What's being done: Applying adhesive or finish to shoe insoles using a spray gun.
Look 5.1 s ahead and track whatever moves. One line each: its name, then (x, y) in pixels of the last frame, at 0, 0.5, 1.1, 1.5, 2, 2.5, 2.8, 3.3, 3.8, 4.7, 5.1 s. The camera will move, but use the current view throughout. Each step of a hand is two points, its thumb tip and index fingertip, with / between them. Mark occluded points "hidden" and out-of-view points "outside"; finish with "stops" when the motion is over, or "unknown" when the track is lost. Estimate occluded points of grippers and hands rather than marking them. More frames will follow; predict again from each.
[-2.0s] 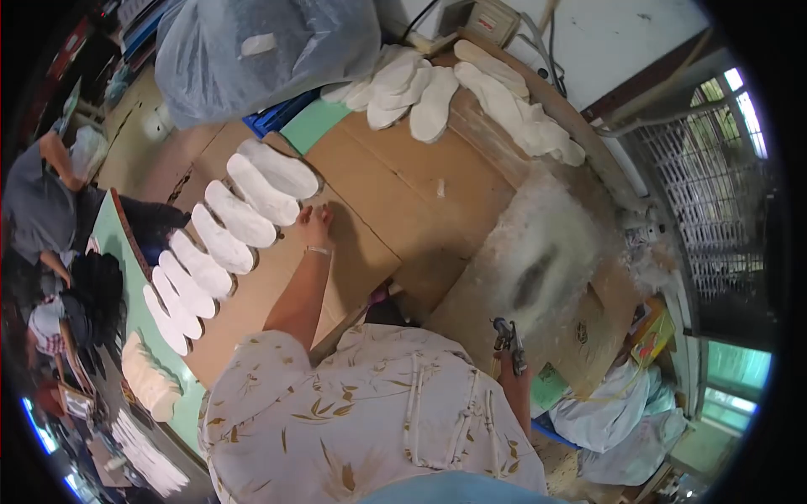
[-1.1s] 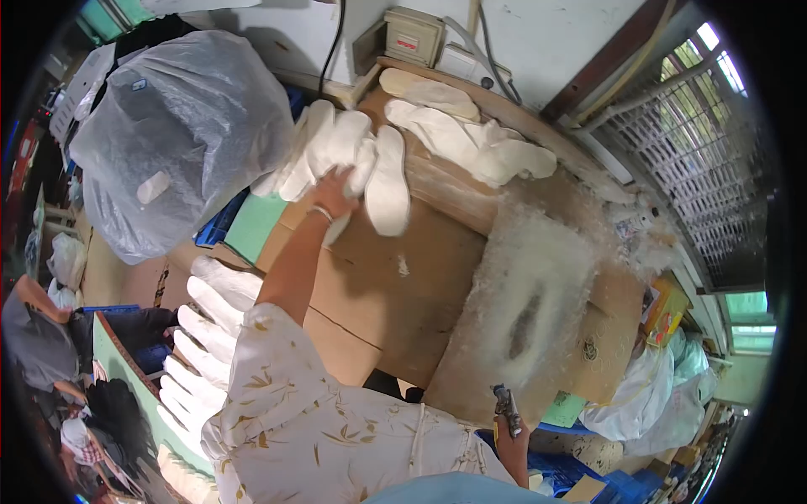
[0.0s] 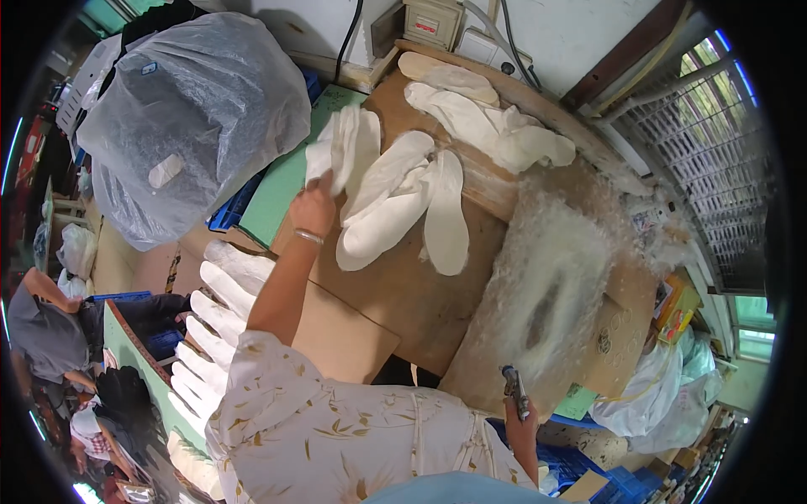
metal spray gun: (516, 391) (519, 397) (545, 422) (561, 430) (565, 439) (569, 443) (568, 446) (573, 440) (568, 442) (612, 383) (614, 377)
white insole: (334, 149) (339, 182) (414, 249) (392, 236) (431, 268) (583, 295) (548, 320) (596, 309) (555, 311) (540, 303) (539, 303)
left hand: (322, 197)/(329, 175) (329, 206)/(327, 193) (434, 314)/(430, 291) (390, 293)/(387, 294) (424, 290)/(424, 287) (571, 310)/(574, 307) (526, 353)/(526, 347) (591, 303)/(590, 301) (532, 344)/(532, 340) (514, 346)/(514, 349) (513, 349)/(513, 351)
right hand: (509, 403)/(512, 401) (514, 412)/(517, 405) (538, 434)/(538, 429) (557, 441)/(553, 438) (559, 448)/(559, 442) (561, 453)/(563, 446) (560, 456)/(561, 450) (564, 450)/(564, 444) (560, 451)/(562, 443) (601, 397)/(598, 394) (605, 388)/(601, 388)

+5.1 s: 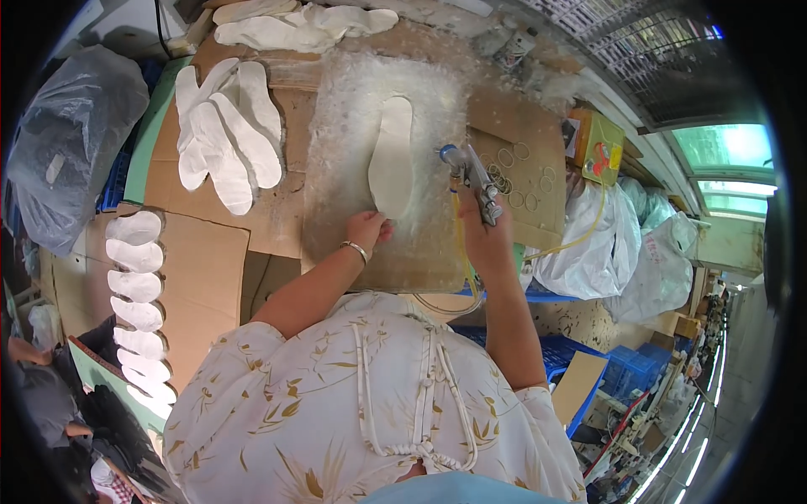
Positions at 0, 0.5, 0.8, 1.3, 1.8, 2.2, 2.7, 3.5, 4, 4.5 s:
metal spray gun: (474, 180) (470, 172) (453, 151) (448, 155) (443, 164) (438, 176) (441, 188) (439, 208) (441, 223) (441, 241)
right hand: (464, 196)/(466, 202) (459, 187)/(461, 192) (444, 163)/(447, 170) (437, 167)/(442, 173) (435, 177)/(440, 182) (433, 188)/(439, 193) (433, 199)/(439, 204) (430, 222)/(435, 227) (435, 237)/(440, 244) (436, 256)/(440, 260)

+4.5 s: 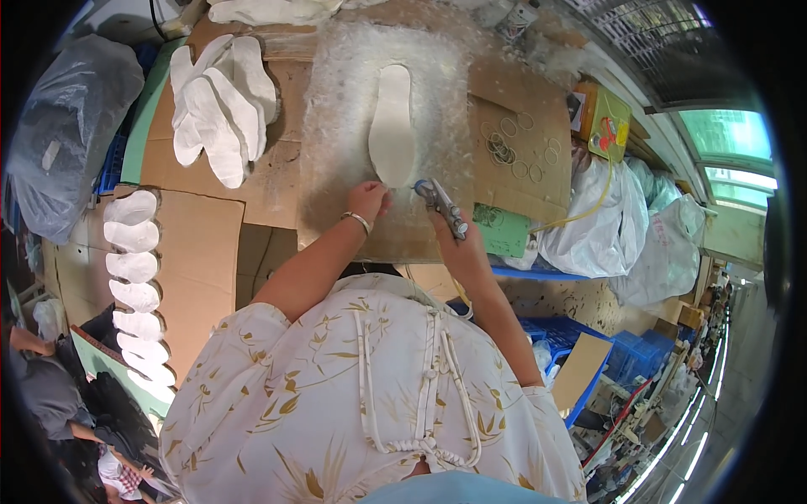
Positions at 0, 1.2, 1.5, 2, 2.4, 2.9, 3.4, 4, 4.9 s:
metal spray gun: (441, 207) (500, 208) (457, 212) (376, 250) (341, 266) (340, 267) (395, 240) (427, 218) (459, 233)
white insole: (392, 127) (381, 93) (226, 181) (143, 433) (141, 435) (199, 428) (205, 417) stops
white insole: (214, 134) (214, 134) (214, 134) (214, 134) (214, 134) (214, 134) (214, 134) (214, 134) (364, 15)
left hand: (385, 185)/(386, 189) (362, 114)/(360, 117) (215, 215)/(215, 218) (147, 438)/(143, 432) (146, 443)/(144, 440) (232, 430)/(232, 426) (261, 418)/(260, 420) (237, 198)/(234, 199) (337, 22)/(334, 23)
right hand: (436, 222)/(441, 227) (501, 219)/(492, 218) (465, 219)/(457, 216) (383, 260)/(389, 257) (344, 277)/(353, 273) (343, 277)/(352, 270) (393, 249)/(393, 248) (429, 235)/(426, 238) (452, 248)/(452, 250)

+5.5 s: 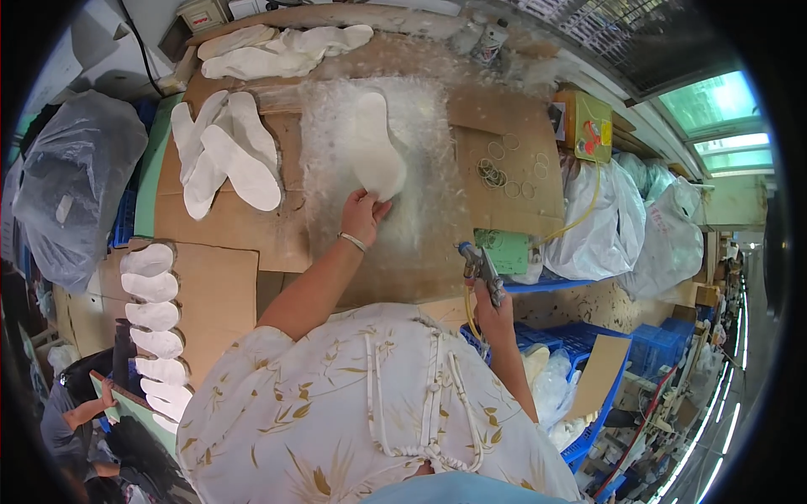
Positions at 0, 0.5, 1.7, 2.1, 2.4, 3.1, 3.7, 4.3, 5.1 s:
metal spray gun: (482, 271) (485, 267) (446, 199) (436, 164) (432, 168) (423, 175) (425, 191) (421, 215) (422, 241)
white insole: (376, 149) (377, 163) (381, 183) stops
left hand: (373, 192)/(373, 190) (372, 207)/(372, 203) (378, 235)/(380, 238) stops
right hand: (477, 287)/(472, 282) (480, 281)/(476, 280) (443, 215)/(446, 219) (428, 181)/(434, 187) (424, 183)/(431, 187) (419, 190)/(430, 195) (418, 207)/(429, 212) (420, 227)/(429, 230) (424, 253)/(433, 253)

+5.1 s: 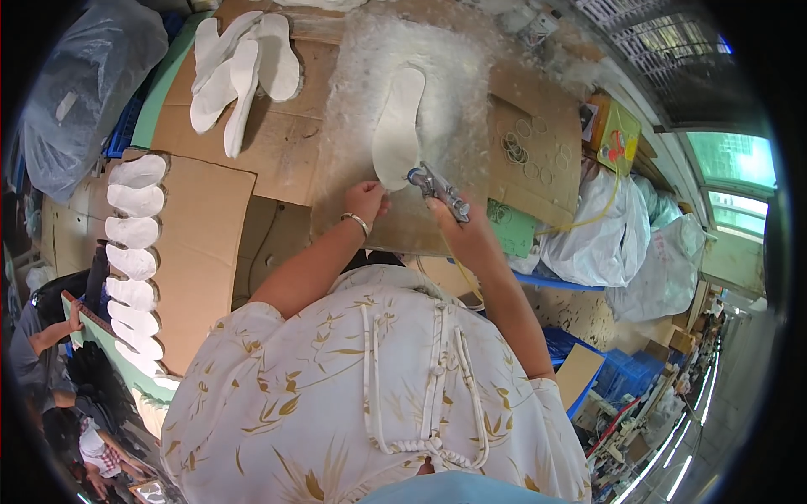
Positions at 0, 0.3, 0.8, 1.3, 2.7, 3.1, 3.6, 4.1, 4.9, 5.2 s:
metal spray gun: (439, 190) (439, 199) (435, 215) (453, 195) (372, 249) (359, 251) (356, 260) (382, 248) (458, 236) (453, 230)
white insole: (397, 130) (397, 130) (398, 131) (397, 129) (126, 362) (121, 376) (184, 390) (182, 375) (182, 375) hidden
white insole: (241, 98) (241, 98) (241, 98) (241, 98) (241, 98) (241, 98) (241, 98) (241, 98) (254, 104) (291, 48)
left hand: (382, 186)/(383, 188) (380, 186)/(382, 188) (379, 187)/(381, 190) (379, 186)/(381, 189) (132, 381)/(132, 379) (118, 396)/(118, 393) (218, 399)/(217, 396) (251, 373)/(255, 368) (242, 145)/(243, 149) (279, 50)/(278, 50)
right hand: (438, 203)/(446, 207) (439, 213)/(447, 217) (437, 229)/(445, 231) (450, 210)/(460, 211) (386, 258)/(389, 266) (369, 264)/(373, 270) (363, 270)/(370, 276) (387, 261)/(389, 263) (456, 253)/(456, 255) (450, 246)/(451, 245)

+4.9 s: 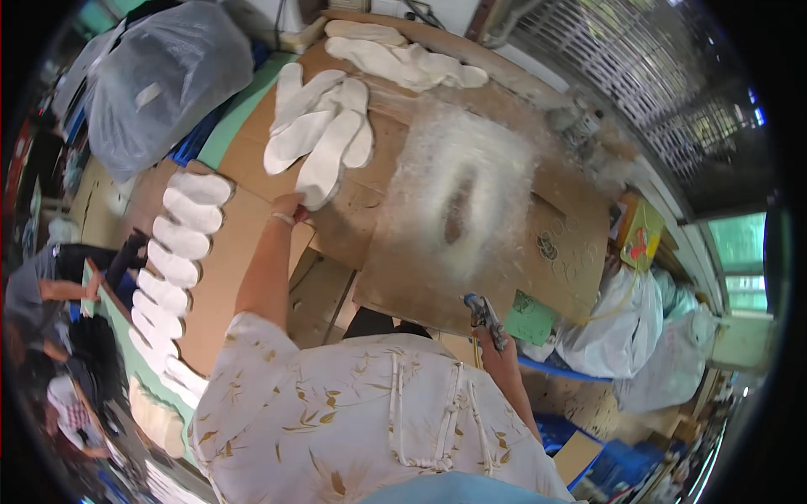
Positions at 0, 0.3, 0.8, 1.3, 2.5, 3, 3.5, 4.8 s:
metal spray gun: (485, 320) (482, 314) (499, 336) (514, 341) (511, 225) (510, 234) (508, 240) (494, 263)
white insole: (327, 161) (379, 125) (480, 173) (461, 224) (455, 224) stops
left hand: (306, 195)/(306, 199) (364, 124)/(363, 123) (460, 198)/(456, 197) (438, 265)/(437, 264) (437, 271)/(438, 274) stops
right hand: (481, 334)/(481, 336) (478, 327)/(478, 327) (491, 347)/(492, 343) (507, 352)/(506, 349) (505, 235)/(503, 243) (501, 244)/(501, 251) (498, 249)/(500, 258) (487, 275)/(492, 285)

